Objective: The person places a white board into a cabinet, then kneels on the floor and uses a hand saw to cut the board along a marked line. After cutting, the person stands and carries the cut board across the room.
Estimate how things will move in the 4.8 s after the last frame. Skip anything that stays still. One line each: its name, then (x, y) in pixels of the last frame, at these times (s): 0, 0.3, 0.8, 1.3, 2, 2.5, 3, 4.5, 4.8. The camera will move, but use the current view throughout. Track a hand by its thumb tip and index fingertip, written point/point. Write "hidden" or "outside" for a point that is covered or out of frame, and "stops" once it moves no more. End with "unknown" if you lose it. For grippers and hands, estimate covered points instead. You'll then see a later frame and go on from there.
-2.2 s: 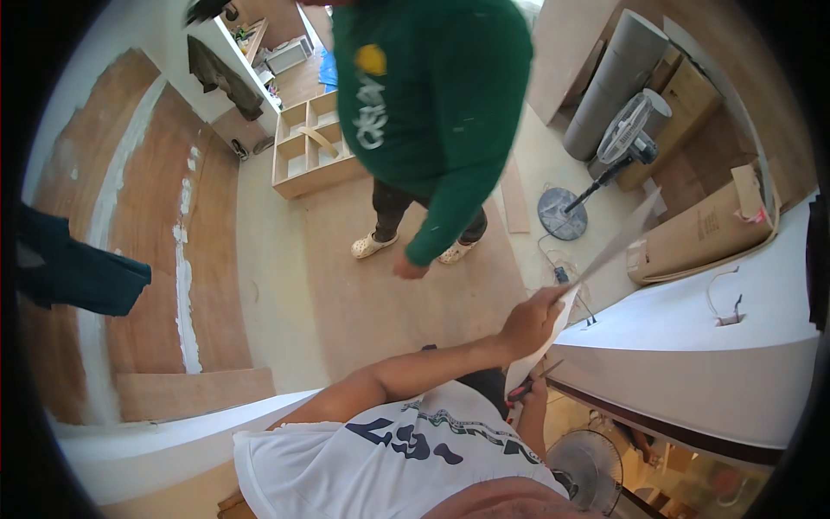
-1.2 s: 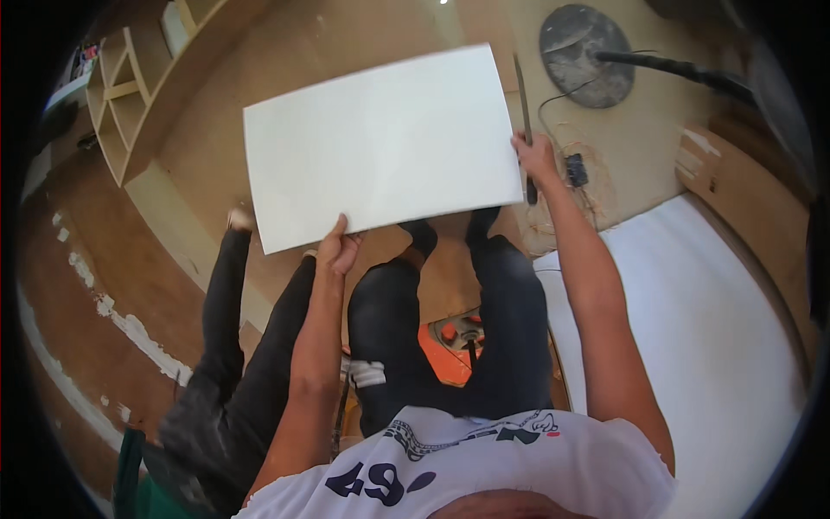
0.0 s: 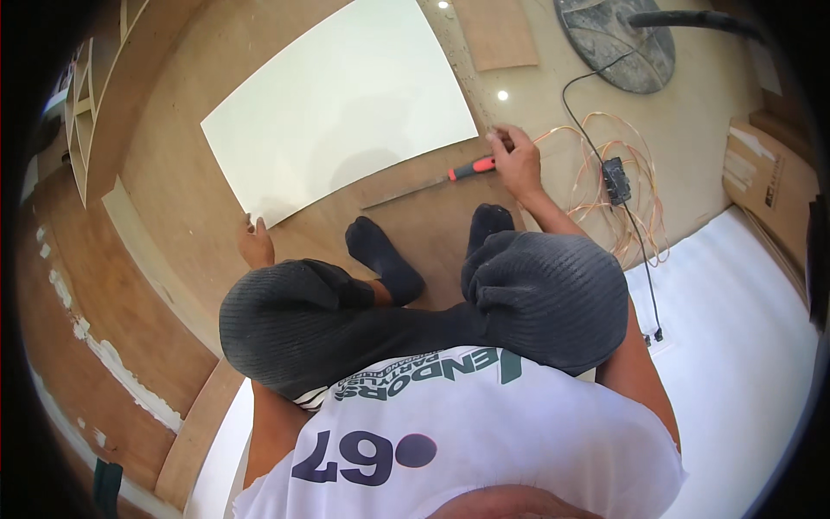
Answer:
white laminate board: (340, 110) (337, 116) (341, 116) (356, 117) (360, 115) (362, 117) (360, 107) stops
left hand: (261, 219)/(248, 216) (265, 223)/(247, 223) (248, 211)/(230, 204) (401, 38)/(409, 28) (413, 35)/(421, 29) (413, 36)/(421, 28) (415, 37)/(430, 22) (387, 7)/outside (386, 8)/outside
right hand: (483, 142)/(486, 134) (473, 135)/(475, 131) (476, 123)/(478, 123) stops

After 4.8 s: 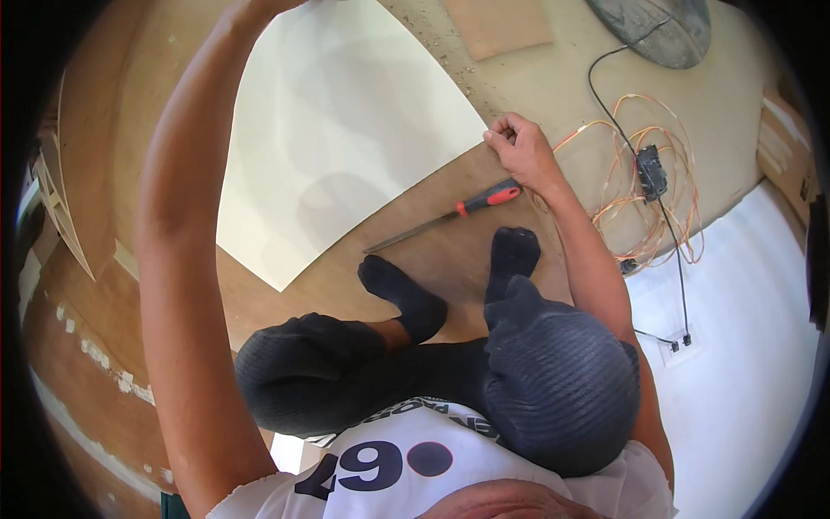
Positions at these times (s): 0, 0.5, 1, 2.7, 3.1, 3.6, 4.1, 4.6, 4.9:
left hand: outside outside outside outside outside outside outside (371, 42)/(344, 4) (373, 42)/(342, 4)

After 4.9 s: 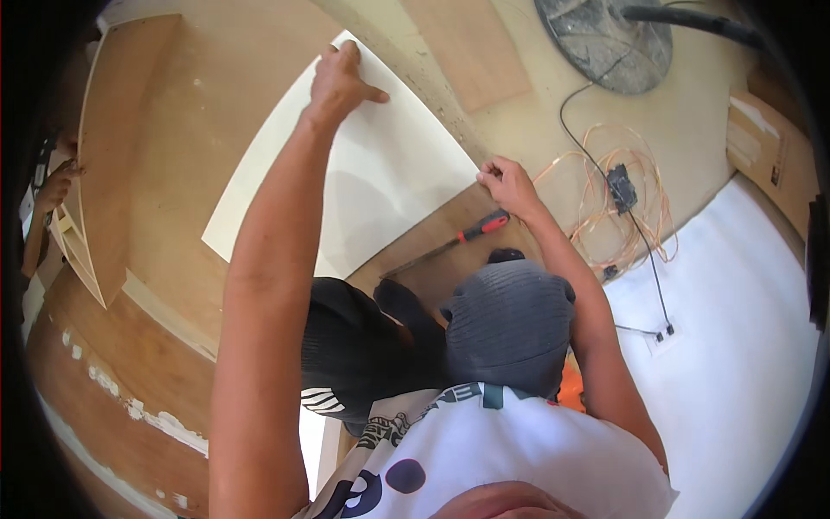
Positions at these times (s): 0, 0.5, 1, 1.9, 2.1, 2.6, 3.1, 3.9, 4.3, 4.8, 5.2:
white laminate board: (357, 169) (356, 170) (351, 176) (354, 176) (362, 180) stops
left hand: (383, 98)/(356, 62) (383, 92)/(354, 57) (384, 97)/(354, 58) (388, 95)/(357, 58) (388, 92)/(360, 53) (380, 90)/(353, 35) (378, 86)/(365, 33) stops
right hand: (482, 178)/(487, 179) (480, 184)/(487, 175) (462, 232)/(463, 220) (487, 176)/(489, 174) (492, 175)/(492, 172) (481, 170)/(485, 167) stops

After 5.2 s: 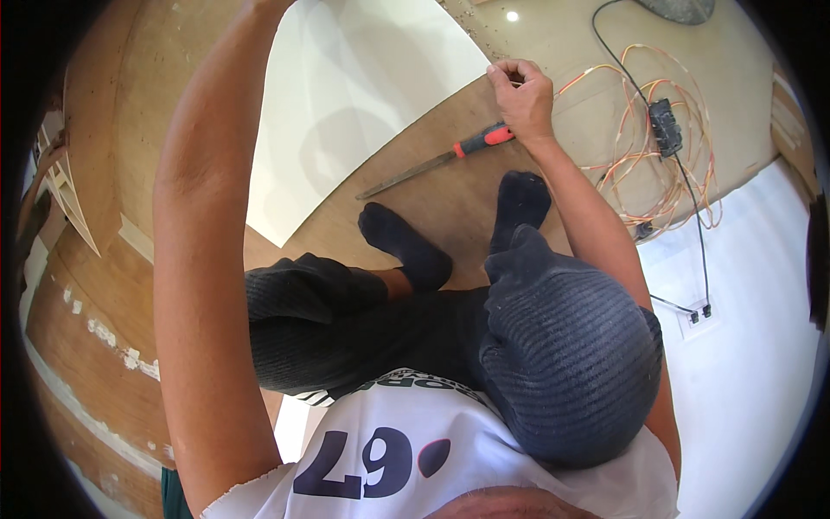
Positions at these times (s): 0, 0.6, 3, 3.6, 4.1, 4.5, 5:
white laminate board: (344, 88) (342, 82) (353, 111) (349, 106) (350, 108) (354, 112) (346, 83)

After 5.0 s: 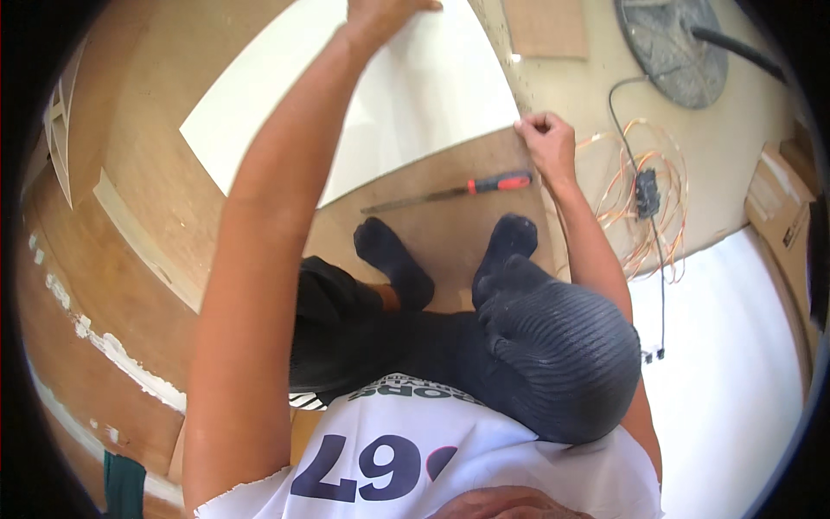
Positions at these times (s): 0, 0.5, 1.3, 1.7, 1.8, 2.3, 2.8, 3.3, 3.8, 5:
white laminate board: (376, 97) (328, 100) (329, 112) (327, 107) (326, 98) (333, 80) (354, 86) stops
left hand: (432, 7)/outside (445, 4)/outside (457, 12)/outside (458, 16)/outside (455, 16)/outside (446, 13)/outside outside outside stops
right hand: (516, 122)/(521, 124) (522, 133)/(527, 136) (526, 143)/(530, 146) (525, 144)/(530, 146) (521, 142)/(525, 143) (518, 137)/(521, 136) (506, 128)/(509, 129) stops

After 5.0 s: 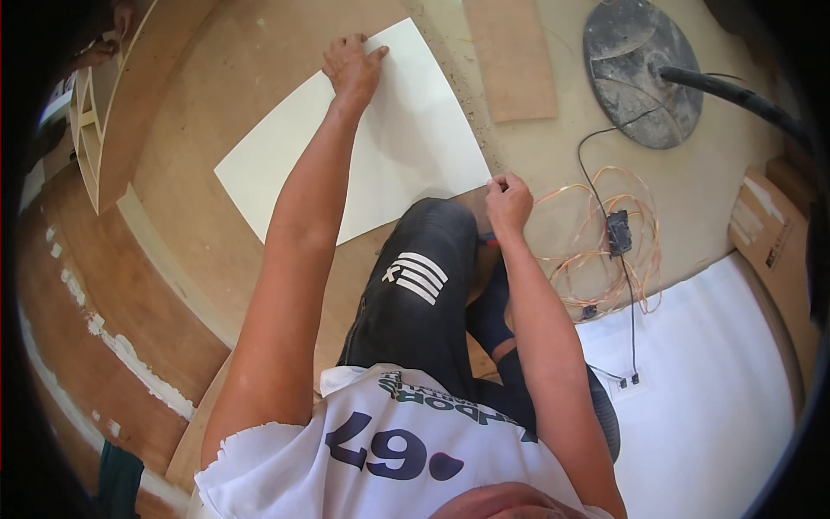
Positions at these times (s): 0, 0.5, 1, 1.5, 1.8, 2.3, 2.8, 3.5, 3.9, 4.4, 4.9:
white laminate board: (366, 143) (365, 144) (366, 151) (345, 143) (352, 140) (349, 145) (346, 148) (343, 143) (343, 147) (350, 142) (352, 137)
left hand: (386, 48)/(363, 38) (388, 49)/(365, 35) (391, 47)/(370, 36) (436, 66)/(402, 36) (435, 68)/(400, 35) (440, 74)/(404, 39) (439, 73)/(407, 42) (443, 76)/(417, 45) (441, 75)/(412, 44) (438, 76)/(408, 43) (430, 73)/(401, 39)
right hand: (491, 183)/(494, 183) (493, 183)/(496, 185) (495, 182)/(498, 184) (494, 184)/(497, 185) (492, 191)/(497, 184) (497, 192)/(500, 191) (496, 185)/(501, 181) (467, 100)/(476, 103) (433, 31)/(438, 30) (419, 26)/(421, 30) (474, 123)/(475, 120)

